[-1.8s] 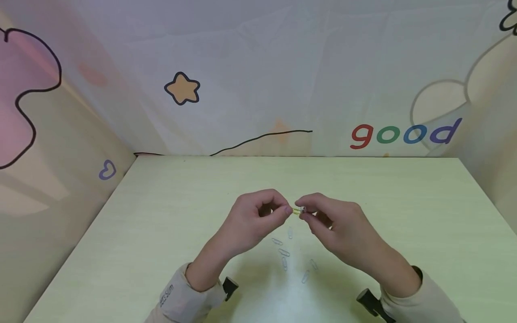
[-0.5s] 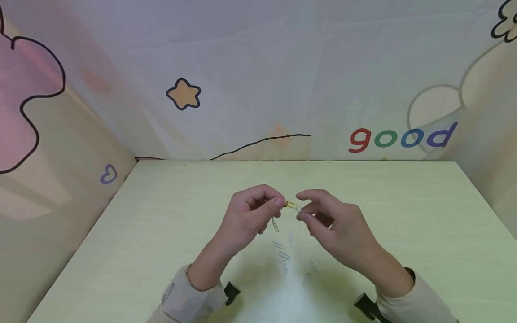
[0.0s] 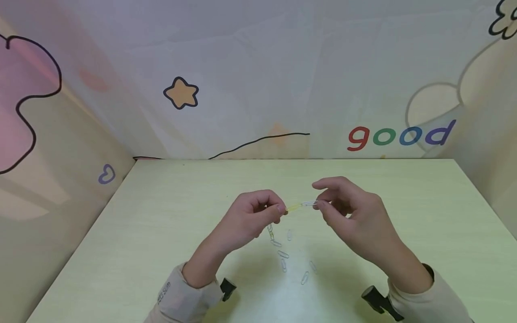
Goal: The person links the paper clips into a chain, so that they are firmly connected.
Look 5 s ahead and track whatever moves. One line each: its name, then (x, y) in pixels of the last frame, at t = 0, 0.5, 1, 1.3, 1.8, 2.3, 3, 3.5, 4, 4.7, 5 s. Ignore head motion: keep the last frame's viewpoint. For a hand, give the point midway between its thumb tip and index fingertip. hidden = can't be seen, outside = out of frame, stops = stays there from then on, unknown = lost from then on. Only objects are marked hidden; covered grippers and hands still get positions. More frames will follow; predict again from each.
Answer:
paper clip chain with yellow links: (281, 215) (301, 231) (286, 237) (275, 239) (270, 230) (270, 230) (253, 239) (264, 211) (271, 208) (279, 220) (273, 211)
white paper clip: (309, 205) (300, 214) (301, 215) (295, 214) (288, 208) (287, 208) (287, 210) (288, 208) (294, 204) stops
white paper clip: (289, 235) (289, 235) (289, 235) (289, 235) (289, 235) (289, 235) (286, 232) (288, 234) (300, 208) (296, 204) (296, 203)
left hand: (285, 208) (300, 209) (294, 218) (287, 217) (282, 211) (281, 212) (281, 213) (283, 211) (289, 206) stops
right hand: (314, 196) (303, 207) (303, 206) (301, 207) (291, 220) (288, 226) (289, 227) (293, 225) (305, 201) (306, 198) (306, 196)

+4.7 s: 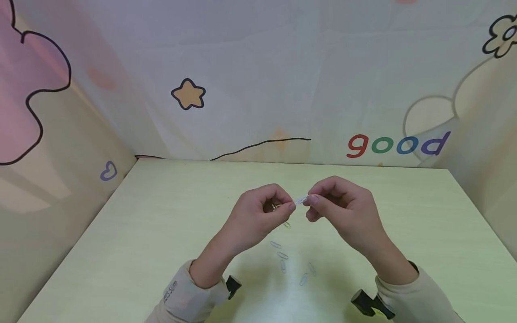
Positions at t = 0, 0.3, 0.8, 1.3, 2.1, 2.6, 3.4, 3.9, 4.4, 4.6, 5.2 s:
paper clip chain with yellow links: (283, 218) (277, 209) (275, 208) (279, 221) (306, 226) (296, 238) (270, 230) (266, 234) (264, 235) (277, 232) (272, 231)
white paper clip: (312, 267) (312, 267) (312, 267) (312, 267) (312, 267) (312, 267) (312, 267) (312, 267) (312, 267) (309, 261) (305, 236)
right hand: (310, 197) (309, 195) (309, 195) (312, 193) (310, 198) (310, 199) (308, 227) (311, 255) (312, 258) (316, 258) (311, 235)

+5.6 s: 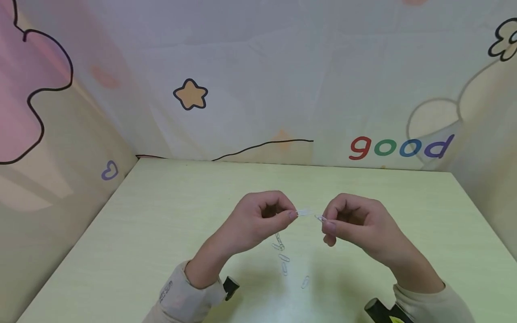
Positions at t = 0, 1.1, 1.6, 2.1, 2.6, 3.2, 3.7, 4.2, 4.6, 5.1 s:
paper clip chain with yellow links: (278, 238) (277, 237) (273, 233) (303, 241) (289, 256) (259, 241) (257, 240) (267, 245) (253, 241) (250, 244)
white paper clip: (301, 213) (301, 215) (298, 212) (308, 229) hidden hidden hidden hidden hidden hidden
white paper clip: (320, 218) (312, 216) (312, 218) (317, 221) (315, 231) (295, 216) (284, 208) (286, 209) (286, 208) (293, 210)
white paper clip: (305, 282) (305, 282) (305, 282) (305, 282) (305, 282) (305, 282) (305, 282) (301, 281) (296, 273) (305, 220)
left hand: (295, 215) (295, 215) (289, 211) (305, 223) (310, 237) (290, 222) (281, 215) (282, 215) (282, 215) (290, 216)
right hand: (325, 222) (317, 217) (318, 219) (323, 222) (320, 228) (305, 224) (303, 271) (306, 272) (302, 267) (312, 221)

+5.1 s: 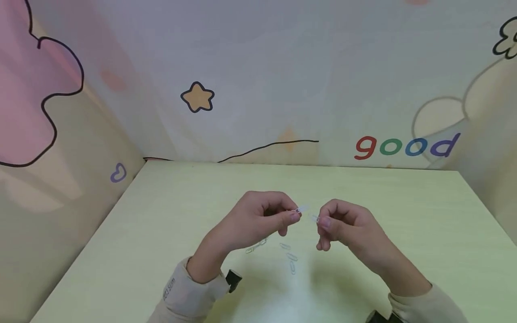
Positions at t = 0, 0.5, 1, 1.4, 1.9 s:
paper clip chain with yellow links: (259, 243) (277, 243) (293, 249) (296, 252) (309, 238)
white paper clip: (302, 209) (312, 207) (308, 217) (311, 219) hidden
white paper clip: (314, 219) (324, 204) (316, 209) stops
left hand: (298, 215) (306, 216) (307, 227) (309, 226) (310, 207)
right hand: (320, 220) (326, 209) (316, 210) stops

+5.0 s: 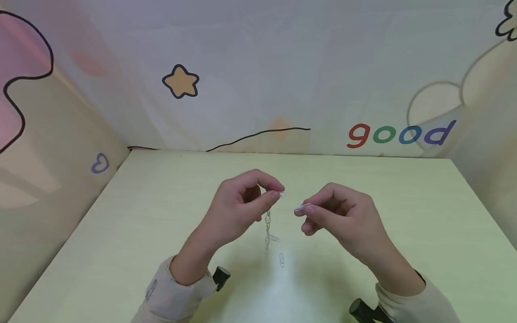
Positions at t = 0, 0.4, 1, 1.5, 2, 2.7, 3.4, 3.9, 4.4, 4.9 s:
paper clip chain with yellow links: (268, 226) (274, 233) (278, 237) (279, 237) (288, 231) (280, 232) (262, 228) stops
white paper clip: (282, 194) (289, 200) (291, 205) (291, 204) hidden hidden hidden hidden hidden hidden
white paper clip: (301, 207) (302, 205) (299, 206) (300, 205) (304, 205) (294, 197) (276, 183) (272, 179) (272, 181) (275, 183)
white paper clip: (281, 260) (281, 260) (281, 260) (281, 260) (281, 260) (281, 260) (281, 260) (280, 258) (278, 255) (275, 234)
left hand: (281, 193) (289, 197) (291, 199) (290, 200) (294, 200) (286, 201) (267, 191) stops
right hand: (304, 207) (305, 208) (302, 209) (306, 208) (308, 207) (301, 208) (281, 249) (282, 252) (285, 255) (282, 230)

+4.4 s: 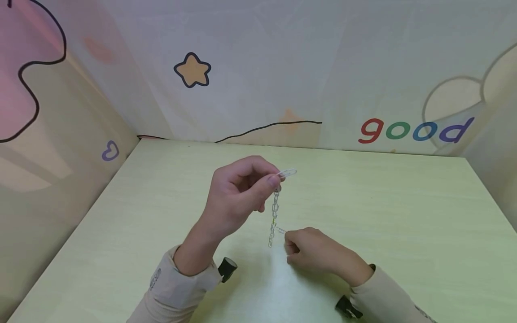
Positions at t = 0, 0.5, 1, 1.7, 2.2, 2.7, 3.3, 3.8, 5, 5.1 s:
paper clip chain with yellow links: (275, 214) (276, 218) (281, 222) (291, 226) (296, 231) (296, 234) (295, 232) (313, 223) (260, 236) (251, 233)
white paper clip: (288, 173) (290, 176) (293, 177) (303, 186) (311, 200) (309, 200) (304, 196) hidden hidden hidden
white paper clip: (287, 249) (286, 227) (299, 208) (321, 203) (326, 199) (322, 201) (319, 199) (327, 192) (286, 184) (285, 184)
left hand: (278, 181) (281, 183) (283, 183) (294, 190) (302, 201) (302, 202) (295, 197) (305, 184) (282, 197) (281, 196)
right hand: (293, 249) (293, 224) (304, 210) (321, 205) (326, 202) (324, 203) (322, 201) (331, 194) (284, 218) (284, 220)

